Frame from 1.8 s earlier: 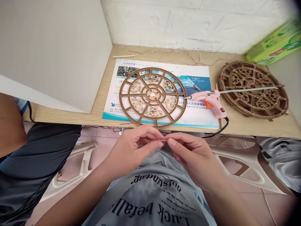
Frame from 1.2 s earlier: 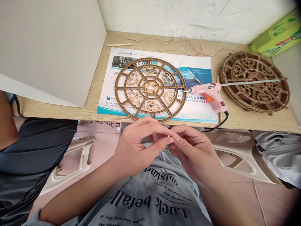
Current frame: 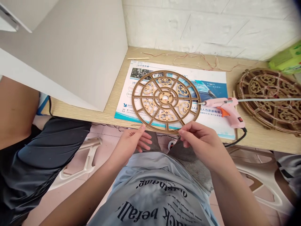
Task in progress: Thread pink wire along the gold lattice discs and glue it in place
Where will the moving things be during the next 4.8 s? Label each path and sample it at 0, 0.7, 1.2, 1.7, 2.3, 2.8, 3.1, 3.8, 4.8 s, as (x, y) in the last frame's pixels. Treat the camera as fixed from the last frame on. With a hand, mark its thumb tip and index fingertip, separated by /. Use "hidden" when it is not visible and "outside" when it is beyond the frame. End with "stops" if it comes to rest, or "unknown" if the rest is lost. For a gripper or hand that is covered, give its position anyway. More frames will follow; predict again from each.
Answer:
gold lattice disc: (166, 99) (166, 99) (166, 99) (166, 99) (157, 90) (151, 93) (160, 94) stops
thin pink wire: (162, 130) (166, 123) (189, 125) (192, 121) (207, 134) (208, 136) (212, 136) (161, 131) (152, 144)
left hand: (148, 123)/(150, 139) (135, 115)/(137, 116) (138, 103)/(129, 98) (146, 116)/(141, 112) (149, 111)/(137, 115) (136, 117)/(128, 118) (147, 116)/(138, 118) (139, 122)/(134, 127) (157, 126)/(156, 140)
right hand: (178, 130)/(181, 137) (197, 119)/(195, 125) (204, 116)/(201, 121) (201, 116)/(195, 121) (215, 108)/(206, 114) (212, 108)/(207, 114) (219, 111)/(217, 117) (171, 135)/(174, 143) (218, 109)/(224, 116)

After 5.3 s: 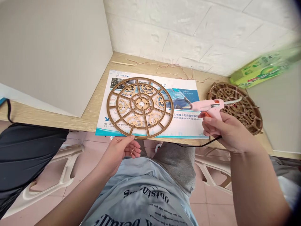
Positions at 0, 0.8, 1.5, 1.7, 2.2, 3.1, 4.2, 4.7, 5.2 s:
gold lattice disc: (142, 104) (140, 107) stops
thin pink wire: (133, 151) (130, 148) (127, 147) (129, 146) (129, 146) (131, 146) (132, 145) (131, 146) (129, 145)
pink hot glue gun: (209, 107) (180, 128) (177, 137) (175, 138) (176, 137) (185, 135) (177, 136) (179, 136) (211, 109)
left hand: (138, 134)/(139, 148) (135, 138)/(142, 139) (134, 135)/(135, 147) (134, 136)/(134, 151) (134, 136)/(134, 150) (134, 136)/(134, 149) (133, 136)/(135, 149) (133, 136)/(135, 150) (134, 136)/(135, 148)
right hand: (202, 117)/(201, 119) (177, 137)/(178, 147) (175, 146)/(170, 153) (172, 147)/(171, 155) (173, 146)/(175, 160) (181, 148)/(191, 164) (173, 145)/(179, 158) (175, 146)/(185, 161) (199, 118)/(205, 124)

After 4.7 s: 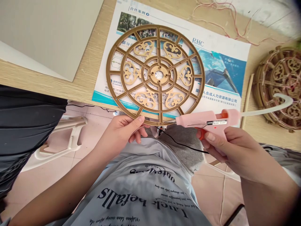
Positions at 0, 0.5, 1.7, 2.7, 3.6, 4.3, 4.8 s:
gold lattice disc: (159, 75) (162, 71) (161, 70) (162, 72) (152, 74) (148, 76) (148, 76)
thin pink wire: (143, 127) (141, 127) (133, 128) (152, 161) (155, 125) stops
pink hot glue gun: (212, 121) (297, 83) (227, 91) (227, 96) stops
left hand: (147, 115)/(147, 133) (151, 116)/(147, 130) (140, 115)/(137, 128) (162, 158)/(156, 161) (149, 122)/(151, 126) (151, 121)/(155, 126) (151, 122)/(154, 127)
right hand: (203, 134)/(208, 151) (262, 98)/(259, 108) (231, 97)/(233, 102) (207, 152)/(215, 129) (162, 125)/(164, 134) (163, 128)/(164, 135) (159, 126)/(161, 132)

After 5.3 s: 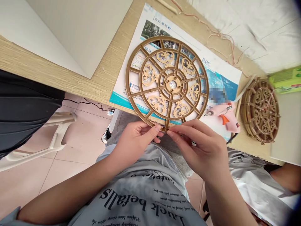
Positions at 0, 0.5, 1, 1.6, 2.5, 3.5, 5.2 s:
gold lattice disc: (172, 85) (173, 85) (172, 85) (173, 84) (179, 85) (187, 87) (183, 86)
thin pink wire: (164, 130) (165, 130) (165, 131) (167, 130) (167, 131) (180, 132) (176, 131)
long wooden stick: (238, 111) (238, 111) (238, 111) (238, 111) (238, 111) (238, 111) (240, 150)
left hand: (163, 125)/(164, 132) (164, 125)/(165, 133) (164, 125)/(164, 133) (165, 125)/(165, 133) (170, 128)/(163, 131) (173, 132)/(165, 140) (172, 132)/(166, 141)
right hand: (172, 133)/(170, 131) (173, 131)/(171, 135) (169, 131)/(172, 136) (172, 131)/(172, 134) (177, 129)/(177, 135) (196, 132)/(191, 129) (294, 152)/(238, 151)

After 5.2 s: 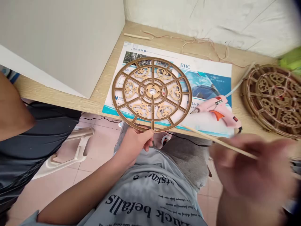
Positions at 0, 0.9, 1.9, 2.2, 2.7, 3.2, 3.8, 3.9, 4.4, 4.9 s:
long wooden stick: (221, 143) (219, 126) (227, 106) (190, 126) (205, 121) (204, 123) (207, 124) (208, 124) (210, 129) (209, 133)
right hand: (273, 138)/(218, 144) (197, 108)/(179, 136) (227, 126)/(228, 90) (230, 118)/(181, 133) (184, 119)/(174, 125) (173, 125)/(169, 133) (176, 129)/(170, 129) (178, 128)/(172, 129) (178, 131)/(171, 131) (166, 134)/(163, 137)

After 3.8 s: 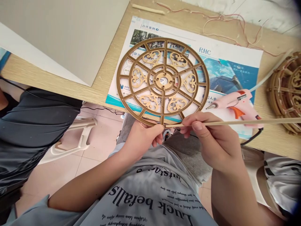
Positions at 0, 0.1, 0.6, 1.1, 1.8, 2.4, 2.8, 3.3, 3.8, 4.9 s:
long wooden stick: (235, 123) (237, 123) (240, 130) (243, 135) (245, 146) (257, 160) (247, 145) (251, 137) (254, 138) hidden
left hand: (164, 128)/(162, 137) (164, 128)/(162, 137) (164, 128)/(162, 138) (166, 129)/(162, 140) (165, 129)/(163, 139) (166, 129)/(161, 139) (166, 128)/(161, 139) (166, 128)/(161, 139) (166, 129)/(162, 139) (156, 125)/(160, 138)
right hand: (190, 126)/(183, 126) (193, 125)/(186, 126) (194, 129)/(185, 128) (180, 132)/(176, 135) (184, 135)/(177, 136) (202, 146)/(192, 143) (186, 133)/(179, 131) (181, 128)/(177, 133) (175, 130)/(171, 137) unknown

